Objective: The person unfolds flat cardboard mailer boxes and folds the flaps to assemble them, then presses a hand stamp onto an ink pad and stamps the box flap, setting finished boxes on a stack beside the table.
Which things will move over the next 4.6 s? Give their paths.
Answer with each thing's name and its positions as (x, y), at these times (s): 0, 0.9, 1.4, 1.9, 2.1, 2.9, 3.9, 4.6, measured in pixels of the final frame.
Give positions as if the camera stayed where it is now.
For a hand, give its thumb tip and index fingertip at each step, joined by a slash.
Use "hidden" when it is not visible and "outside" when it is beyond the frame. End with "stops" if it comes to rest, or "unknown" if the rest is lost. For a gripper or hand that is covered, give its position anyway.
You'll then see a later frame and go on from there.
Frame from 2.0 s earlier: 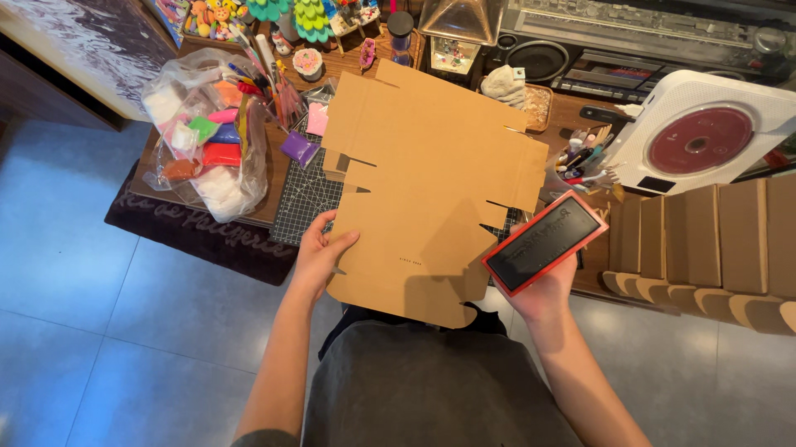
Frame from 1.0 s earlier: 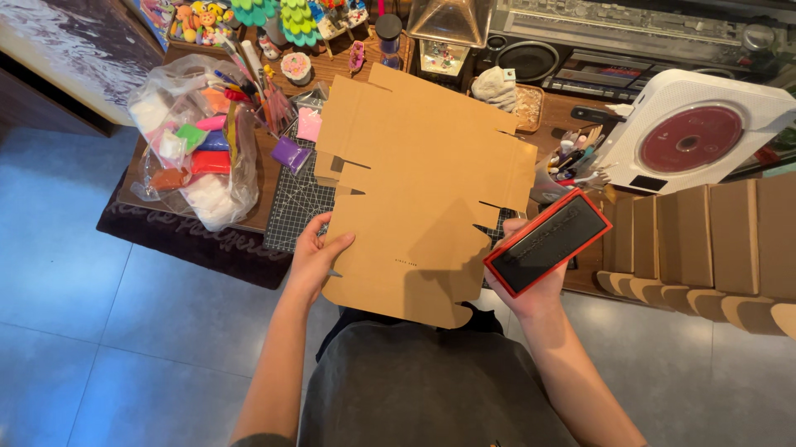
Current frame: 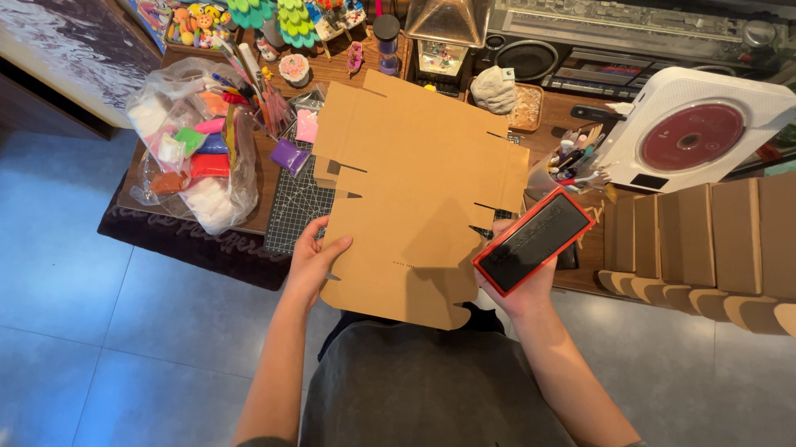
flat brown cardboard mailer box: (414, 199) (411, 191) (414, 192) (413, 193) (414, 193) (398, 207) (334, 201) (328, 205)
red rectangular hand stamp with clear knob: (534, 241) (532, 222) (534, 225) (532, 227) (533, 227) (579, 241) (570, 235) (573, 234)
left hand: (349, 238)/(341, 218) (343, 231)/(334, 211) (347, 231)/(340, 211) (345, 234)/(337, 214) (345, 234)/(337, 213) (336, 247)/(328, 228) (274, 257)/(261, 239) (270, 264)/(258, 245)
right hand: (541, 224)/(511, 232) (541, 207)/(513, 219) (545, 208)/(521, 219) (541, 213)/(508, 217) (541, 212)/(507, 216) (581, 224)/(585, 236) (568, 210)/(581, 228) (572, 208)/(584, 225)

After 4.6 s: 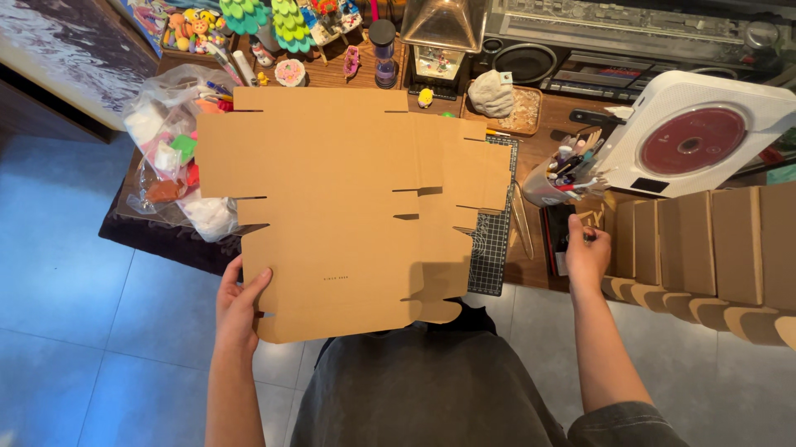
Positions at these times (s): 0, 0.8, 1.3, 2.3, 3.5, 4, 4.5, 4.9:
flat brown cardboard mailer box: (326, 211) (375, 203) (407, 179) (430, 151) (410, 171) (412, 164) (457, 139) (423, 148)
left hand: (268, 271)/(256, 252) (312, 262)/(303, 241) (319, 217)/(324, 198) (331, 202)/(344, 184) (356, 233)/(323, 183) (347, 213)/(310, 171) (341, 192)/(336, 159) (346, 198)/(362, 165)
right hand: (571, 212)/(584, 228) (575, 250)/(598, 250) (470, 246)/(472, 229) (492, 221)/(487, 206) (461, 236)/(478, 220) (452, 240)/(476, 228) (534, 222)/(524, 209) (486, 222)/(476, 194)

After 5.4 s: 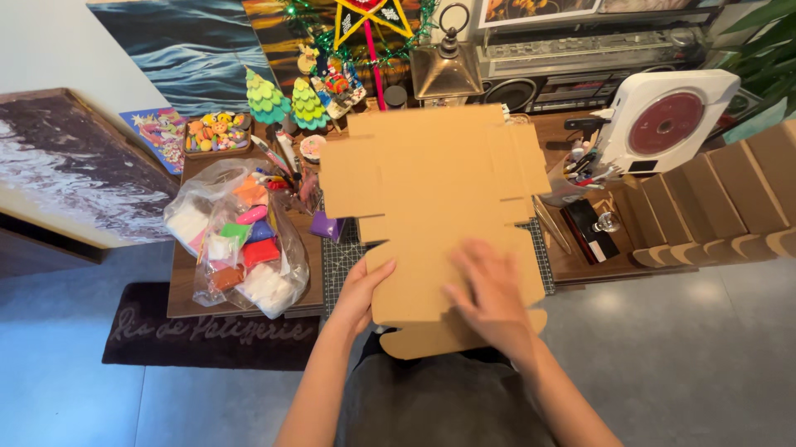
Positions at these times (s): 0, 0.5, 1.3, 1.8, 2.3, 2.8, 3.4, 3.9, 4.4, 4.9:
flat brown cardboard mailer box: (429, 217) (445, 255) (439, 253) (440, 255) (442, 254) (452, 256) (454, 259) (448, 259) stops
left hand: (392, 263)/(396, 247) (410, 292)/(391, 293) (389, 238)/(345, 222) (372, 226)/(370, 214) (365, 223)/(374, 218) (364, 226)/(378, 223) (366, 232)/(371, 226) (472, 243)/(476, 220) (503, 253)/(509, 246) (521, 309)/(475, 251)
right hand: (450, 290)/(458, 257) (492, 284)/(525, 254) (421, 250)/(408, 224) (409, 242)/(396, 221) (400, 245)/(397, 219) (452, 237)/(462, 211) (471, 234)/(490, 211) (490, 228)/(494, 214) (517, 243)/(534, 231) (548, 242)/(568, 225)

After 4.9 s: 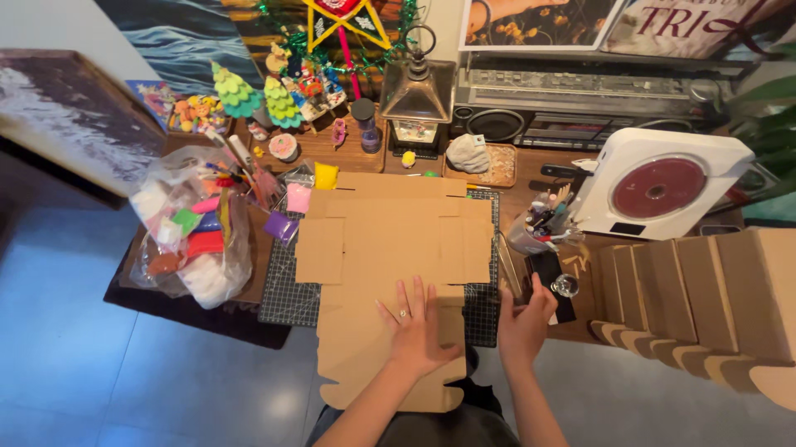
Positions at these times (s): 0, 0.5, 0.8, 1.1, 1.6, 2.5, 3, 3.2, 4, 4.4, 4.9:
flat brown cardboard mailer box: (392, 288) (396, 295) (399, 296) (400, 299) (403, 301) (395, 287) (392, 285) (393, 281) (393, 283) (396, 288) (397, 277)
left hand: (459, 353)/(426, 281) (451, 308)/(444, 263) (451, 308)/(453, 263) (449, 321)/(462, 281) (484, 333)/(473, 298) (397, 276)/(373, 234) (375, 272)/(351, 209) (371, 270)/(353, 195) (370, 261)/(354, 204) (369, 259)/(351, 209) (365, 262)/(349, 190)
right hand: (506, 288)/(533, 274) (489, 277)/(483, 272) (508, 275)/(480, 269) (492, 287)/(476, 282) (493, 298)/(479, 289) (433, 276)/(450, 241) (440, 248)/(450, 209) (442, 251)/(454, 204) (442, 249)/(451, 209) (439, 247)/(446, 217) (438, 241)/(446, 200)

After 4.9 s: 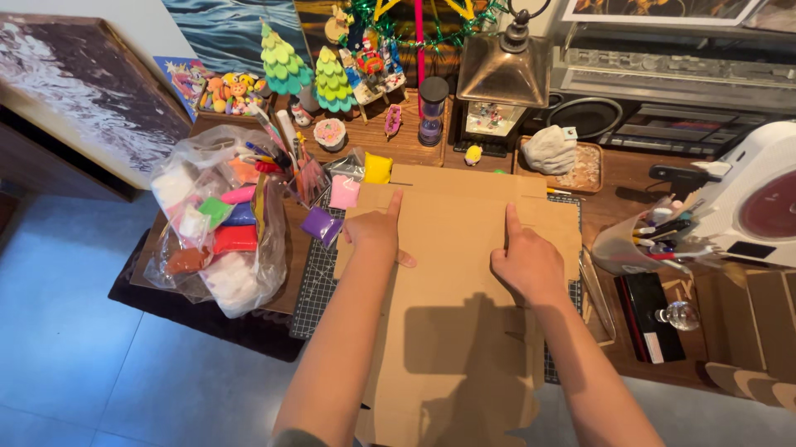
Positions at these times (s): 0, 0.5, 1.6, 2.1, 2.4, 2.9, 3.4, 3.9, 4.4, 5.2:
left hand: (412, 272)/(397, 188) (413, 260)/(388, 210) (424, 305)/(396, 246) (418, 311)/(394, 259) (418, 307)/(395, 259) (402, 337)/(395, 261) (404, 337)/(396, 285) (390, 366)/(396, 311) (388, 391)/(388, 340) (382, 395)/(382, 366)
right hand: (502, 252)/(513, 205) (501, 253)/(511, 219) (494, 274)/(516, 256) (503, 295)/(516, 267) (495, 310)/(514, 269) (497, 343)/(514, 275) (498, 344)/(508, 316) (498, 367)/(511, 325) (496, 417)/(508, 340) (499, 422)/(506, 396)

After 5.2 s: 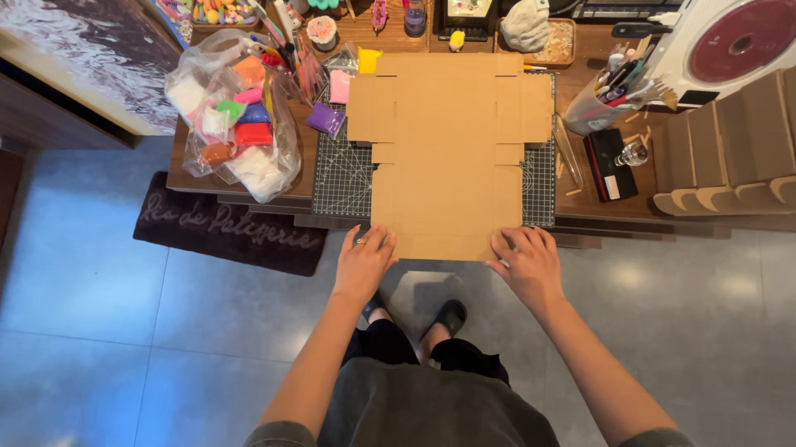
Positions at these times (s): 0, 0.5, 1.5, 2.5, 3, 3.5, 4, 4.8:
left hand: (394, 260)/(391, 237) (394, 258)/(391, 245) (411, 270)/(427, 231) (414, 237)/(399, 205) (417, 229)/(396, 152) (399, 207)/(395, 122) (402, 176)/(392, 92) (392, 159)/(386, 77)
right hand: (490, 265)/(494, 243) (491, 261)/(495, 254) (484, 257)/(471, 236) (488, 232)/(495, 204) (482, 216)/(499, 157) (480, 189)/(501, 125) (476, 149)/(504, 76) (469, 152)/(495, 75)

